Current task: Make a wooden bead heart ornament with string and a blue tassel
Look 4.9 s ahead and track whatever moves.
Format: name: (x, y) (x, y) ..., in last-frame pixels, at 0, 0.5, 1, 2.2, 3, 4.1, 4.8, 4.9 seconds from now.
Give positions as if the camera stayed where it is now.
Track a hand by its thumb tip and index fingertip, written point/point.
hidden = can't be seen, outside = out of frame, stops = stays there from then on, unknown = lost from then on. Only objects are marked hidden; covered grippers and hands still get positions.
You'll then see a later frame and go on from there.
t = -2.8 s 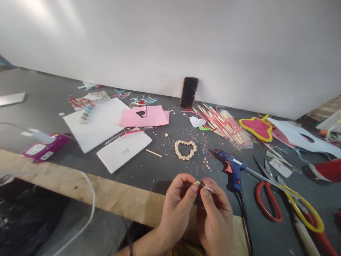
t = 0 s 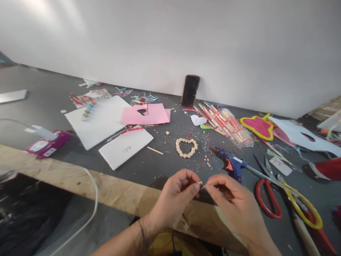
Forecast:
small wooden bead piece: (200, 183) (201, 187) (201, 188) (198, 186) (197, 189) (197, 187) (197, 191) (197, 191)
left hand: (202, 182)/(199, 183) (201, 188)/(201, 187) (203, 190)/(202, 189) (197, 186)/(200, 183) (198, 188)/(194, 181) (196, 194)/(192, 178) (200, 192)/(192, 180) (201, 194)/(193, 180)
right hand: (208, 185)/(208, 189) (208, 185)/(208, 189) (206, 183)/(205, 185) (203, 180)/(204, 183) (208, 171)/(208, 170) (199, 183)/(199, 192) stops

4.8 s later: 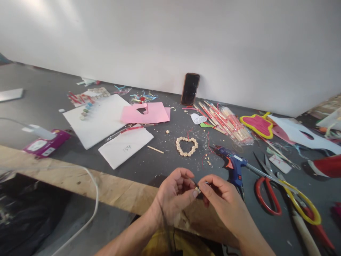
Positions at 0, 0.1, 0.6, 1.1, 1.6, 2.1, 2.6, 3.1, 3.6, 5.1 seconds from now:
blue tassel with string loop: (197, 189) (197, 189) (199, 189) (194, 178) (197, 183) (198, 184) (196, 186) (198, 185) (197, 189) (193, 190)
small wooden bead piece: (198, 190) (198, 190) (196, 190) (193, 179) (195, 184) (196, 186) (197, 187) (198, 186) (198, 190) (196, 188)
left hand: (202, 191)/(193, 178) (203, 192)/(194, 178) (200, 190)/(191, 178) (193, 179)/(185, 171) (195, 184)/(189, 175) (197, 188)/(192, 176) (199, 185)/(191, 175) (199, 186)/(192, 174) (203, 193)/(199, 179) (199, 187)/(194, 184)
right hand: (199, 182)/(198, 191) (200, 182)/(198, 189) (208, 176)/(204, 175) (213, 186)/(208, 186) (199, 186)/(196, 190) (200, 186)/(198, 192) (202, 187)/(196, 184) (200, 187)/(198, 189) (202, 190)/(199, 195) (205, 186)/(199, 183)

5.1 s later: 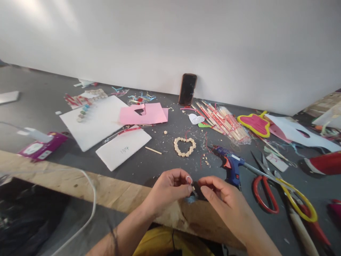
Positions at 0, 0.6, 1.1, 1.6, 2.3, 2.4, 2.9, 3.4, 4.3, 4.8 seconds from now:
blue tassel with string loop: (191, 191) (185, 183) (183, 182) (185, 181) (199, 173) (198, 170) (195, 167) stops
blue hot glue gun: (229, 160) (229, 159) (245, 164) (265, 171) (239, 165) (236, 165) (234, 161) (228, 161) (229, 162) (233, 158)
small wooden bead piece: (193, 188) (184, 178) (183, 177) (183, 178) (202, 172) (200, 169) (196, 164) (197, 166) stops
left hand: (196, 187)/(191, 184) (184, 176)/(181, 175) (184, 175)/(181, 175) (184, 175)/(181, 175) (203, 172)/(202, 167) (202, 168)/(199, 164) (199, 163)/(194, 160) (199, 166)/(195, 162) (199, 165)/(195, 162) (198, 166)/(197, 159)
right hand: (202, 186)/(197, 183) (227, 165)/(236, 173) (240, 169)/(239, 168) (263, 179)/(252, 184) (239, 174)/(233, 178) (236, 175)/(231, 179) (234, 172)/(229, 176) (229, 174)/(226, 177) (229, 174)/(228, 179) (237, 166)/(229, 172)

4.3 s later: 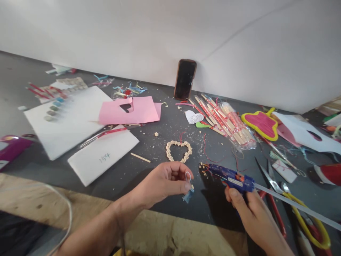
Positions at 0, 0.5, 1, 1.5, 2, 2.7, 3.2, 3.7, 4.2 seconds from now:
blue hot glue gun: (233, 181) (242, 184) (239, 199) (237, 205) (237, 206) (240, 207) (252, 180) (235, 172) (235, 172)
small wooden bead piece: (192, 187) (192, 188) (190, 183) (190, 185) (190, 186) (191, 185) (192, 187) (193, 186) (195, 194)
left hand: (194, 187)/(190, 180) (193, 188)/(192, 174) (191, 182)/(193, 172) (194, 187)/(192, 178) (194, 187)/(192, 180) (192, 187)/(190, 181) (194, 189)/(191, 183) (196, 187)/(192, 181) (196, 195)/(194, 188)
right hand: (231, 190)/(229, 194) (244, 187)/(231, 190) (245, 202)/(228, 206) (242, 208)/(226, 213) (241, 210)/(227, 214) (244, 211)/(229, 213) (256, 176)/(243, 182) (252, 190)/(254, 190) (210, 182)/(204, 177)

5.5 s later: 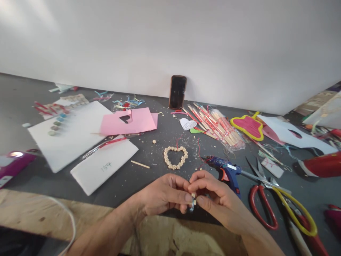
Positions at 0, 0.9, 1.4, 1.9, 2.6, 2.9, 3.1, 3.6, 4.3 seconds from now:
blue tassel with string loop: (192, 203) (192, 190) (190, 190) (188, 189) (188, 188) (187, 185) (187, 185) stops
small wooden bead piece: (193, 196) (192, 185) (191, 183) (191, 181) (191, 181) (197, 179) (193, 182) stops
left hand: (194, 200)/(195, 197) (193, 187)/(193, 184) (193, 184)/(193, 181) (193, 184)/(194, 181) (193, 183)/(195, 182) (190, 178)/(190, 173) (190, 178)/(189, 173) (189, 182)/(189, 174) (188, 183)/(189, 172)
right hand: (198, 197)/(190, 194) (198, 184)/(196, 187) (197, 186)/(197, 185) (196, 182)/(195, 186) (195, 182)/(195, 187) (201, 182)/(200, 185) (199, 183)/(197, 187) (198, 184)/(195, 186) (196, 184)/(193, 185)

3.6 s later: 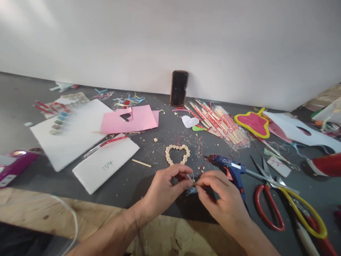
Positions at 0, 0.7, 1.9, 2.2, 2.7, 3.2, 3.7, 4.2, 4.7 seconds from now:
blue tassel with string loop: (191, 186) (192, 185) (193, 183) (194, 181) (191, 176) (191, 176) (199, 187) (199, 187) (197, 186)
small wooden bead piece: (194, 183) (194, 182) (194, 183) (194, 182) (192, 176) (191, 178) (197, 190) (195, 188) (193, 187)
left hand: (192, 182)/(192, 173) (190, 183)/(191, 172) (188, 184)/(191, 169) (193, 186)/(191, 168) (191, 177)/(189, 165) (190, 179)/(189, 165) (198, 193)/(196, 174) (202, 196)/(196, 185) (200, 191)/(195, 187)
right hand: (201, 184)/(198, 186) (199, 184)/(196, 186) (196, 183)/(192, 184) (197, 182)/(194, 183) (195, 184)/(192, 174) (213, 170)/(202, 178) (201, 183)/(199, 187) stops

